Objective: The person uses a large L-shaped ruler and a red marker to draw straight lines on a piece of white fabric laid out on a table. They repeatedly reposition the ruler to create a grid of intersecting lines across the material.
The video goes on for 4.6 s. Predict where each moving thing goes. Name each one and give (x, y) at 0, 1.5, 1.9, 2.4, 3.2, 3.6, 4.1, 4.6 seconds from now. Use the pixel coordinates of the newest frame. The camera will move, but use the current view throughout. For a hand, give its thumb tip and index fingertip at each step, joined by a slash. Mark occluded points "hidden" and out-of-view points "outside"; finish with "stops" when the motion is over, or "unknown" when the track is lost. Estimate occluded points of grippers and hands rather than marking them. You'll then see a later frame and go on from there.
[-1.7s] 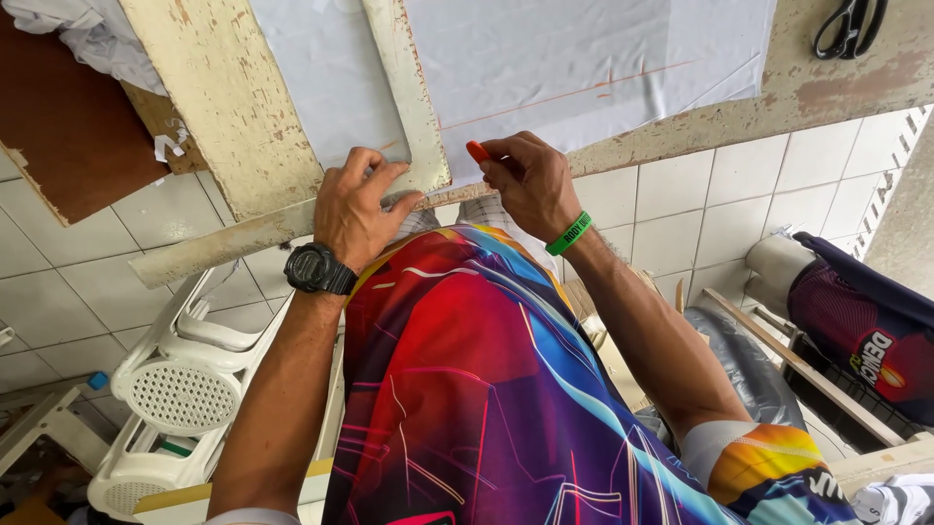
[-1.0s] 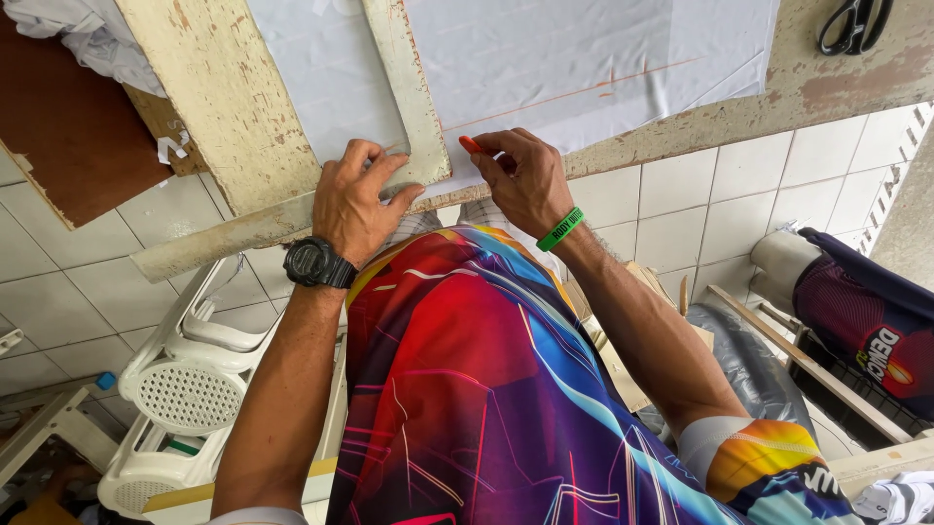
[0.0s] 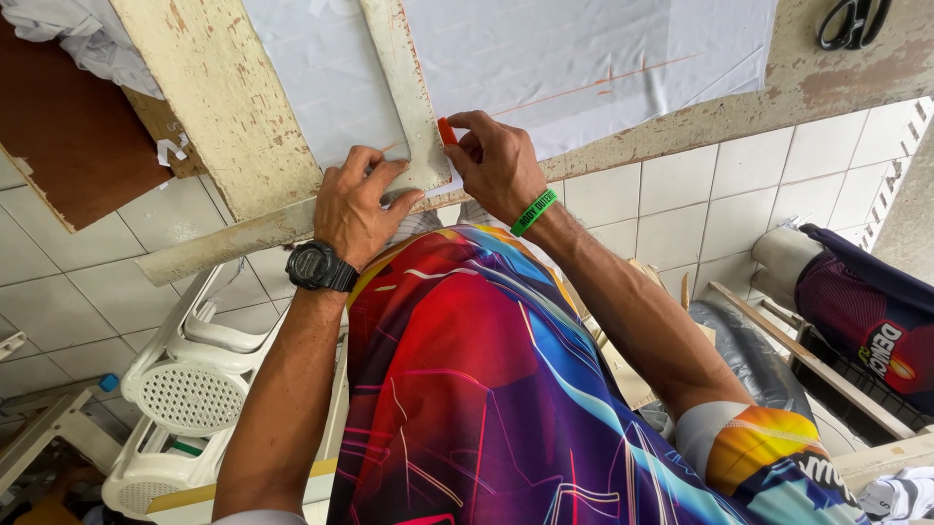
large L-shaped metal ruler: (404, 80) (407, 85) (505, 102) (384, 98) (218, 196) (222, 190) (245, 194) (235, 197)
left hand: (418, 195)/(403, 167) (417, 194)/(400, 166) (538, 216)/(498, 184) (389, 232)/(363, 213) (133, 196)/(152, 167) (137, 192)/(152, 162) (142, 200)/(160, 168) (326, 247)/(334, 202)
right hand: (453, 148)/(452, 121) (503, 183)/(476, 172) (462, 259)/(463, 230) (676, 233)/(650, 234) (426, 307)/(453, 294) (420, 284)/(453, 266) (422, 281)/(457, 259) (422, 279)/(455, 258)

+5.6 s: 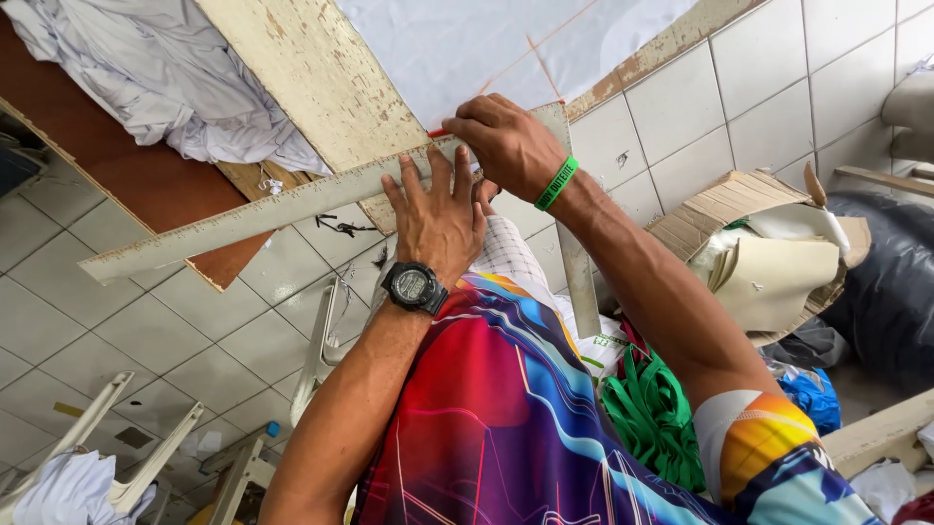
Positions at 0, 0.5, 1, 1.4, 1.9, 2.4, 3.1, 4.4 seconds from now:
large L-shaped metal ruler: (343, 190) (350, 186) (375, 181) (383, 181) (382, 176) (388, 175) (394, 173) (342, 189)
red marker chalk: (438, 133) (467, 129) (700, 23) (583, 59) (569, 74) (579, 12) (609, 5) hidden
left hand: (477, 200)/(460, 146) (475, 204)/(463, 149) (501, 186)/(485, 139) (545, 167)/(521, 130) (538, 176)/(544, 112) (529, 176)/(543, 115) (528, 168)/(551, 110) (545, 152)/(541, 104)
right hand: (459, 130)/(446, 121) (492, 124)/(476, 120) (661, 40)/(668, 44) (598, 73)/(592, 52) (580, 73)/(566, 63) (584, 12)/(583, 8) (608, 8)/(608, 6) (552, 243)/(559, 244)

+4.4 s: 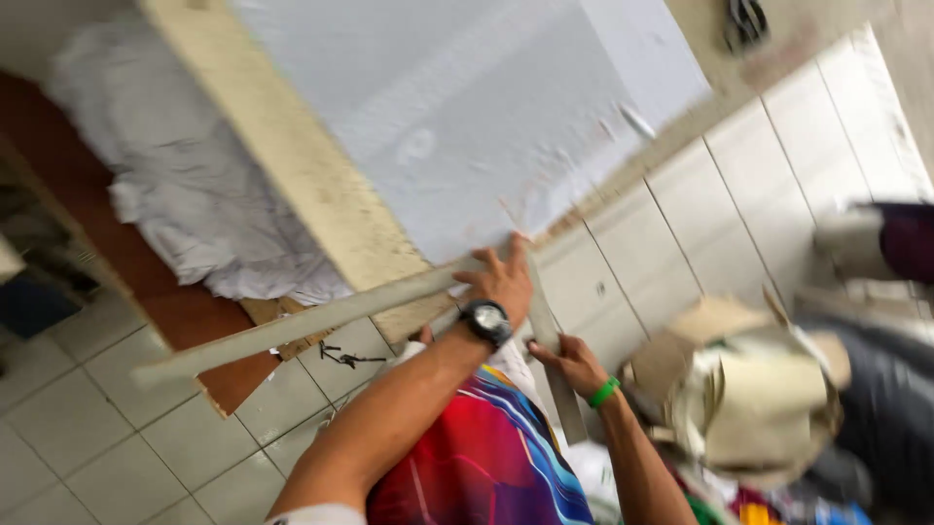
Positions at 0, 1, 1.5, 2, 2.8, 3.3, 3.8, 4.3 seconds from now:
large L-shaped metal ruler: (358, 306) outside outside outside outside outside outside outside
left hand: (519, 274)/(513, 240) (163, 26)/(179, 34) (214, 43)/(191, 58) (217, 30)/(195, 29) outside outside stops
right hand: (533, 349)/(540, 351) outside outside outside outside outside outside outside

